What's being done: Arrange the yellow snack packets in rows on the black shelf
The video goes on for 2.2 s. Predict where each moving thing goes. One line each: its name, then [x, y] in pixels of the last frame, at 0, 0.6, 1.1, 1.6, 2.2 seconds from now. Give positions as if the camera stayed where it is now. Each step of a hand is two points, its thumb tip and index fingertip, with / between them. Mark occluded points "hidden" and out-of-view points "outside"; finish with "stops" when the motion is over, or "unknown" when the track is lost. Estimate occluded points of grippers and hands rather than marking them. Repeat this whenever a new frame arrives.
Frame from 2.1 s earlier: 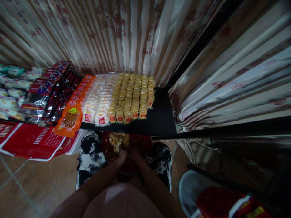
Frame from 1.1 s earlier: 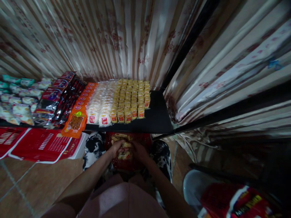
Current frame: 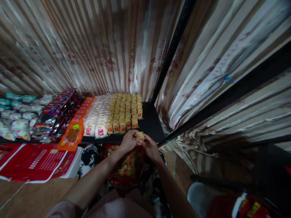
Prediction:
yellow snack packet: [141, 136] [144, 118] [141, 116] stops
left hand: [141, 137]/[140, 133] [147, 127]/[145, 120] [145, 122]/[143, 118] unknown
right hand: [141, 140]/[141, 133] [144, 120]/[145, 117] [141, 118]/[142, 114] [140, 119]/[139, 115] [142, 118]/[145, 114]

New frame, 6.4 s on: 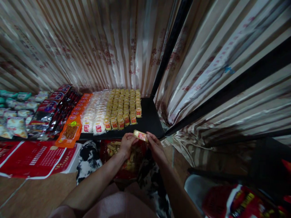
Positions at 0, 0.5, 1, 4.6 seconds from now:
yellow snack packet: [140, 136] [145, 125] [141, 116] [138, 116]
left hand: [138, 135]/[133, 135] [143, 134]/[140, 132] [143, 129]/[142, 126] [130, 145]/[131, 139]
right hand: [147, 136]/[146, 133] [146, 125]/[149, 118] [141, 116]/[142, 112] [137, 146]/[132, 150]

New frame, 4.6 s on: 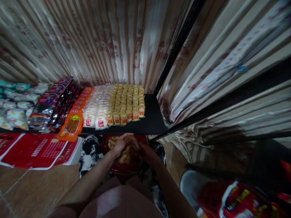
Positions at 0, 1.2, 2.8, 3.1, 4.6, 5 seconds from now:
yellow snack packet: [134, 142] [144, 128] [142, 115] stops
left hand: [133, 141]/[133, 135] [143, 131]/[145, 125] [139, 126]/[139, 119] [137, 126]/[138, 120] unknown
right hand: [139, 142]/[134, 145] [146, 131]/[146, 127] [143, 117]/[144, 115] [143, 118]/[144, 114] unknown

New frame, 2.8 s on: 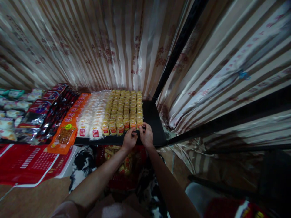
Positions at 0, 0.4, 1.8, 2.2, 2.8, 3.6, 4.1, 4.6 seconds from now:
yellow snack packet: hidden hidden hidden hidden hidden [134, 155] [149, 123] [154, 98]

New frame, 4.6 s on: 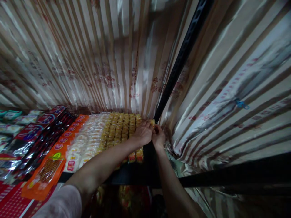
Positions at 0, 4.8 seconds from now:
yellow snack packet: [152, 124] [141, 123]
left hand: [150, 131]/[153, 124] [125, 208]/[127, 198]
right hand: [152, 128]/[152, 124] [133, 202]/[130, 199]

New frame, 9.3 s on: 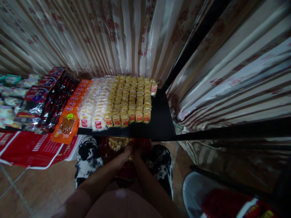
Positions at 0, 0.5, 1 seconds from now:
left hand: [134, 144]/[136, 144] [132, 145]/[134, 145] [136, 149]/[137, 148]

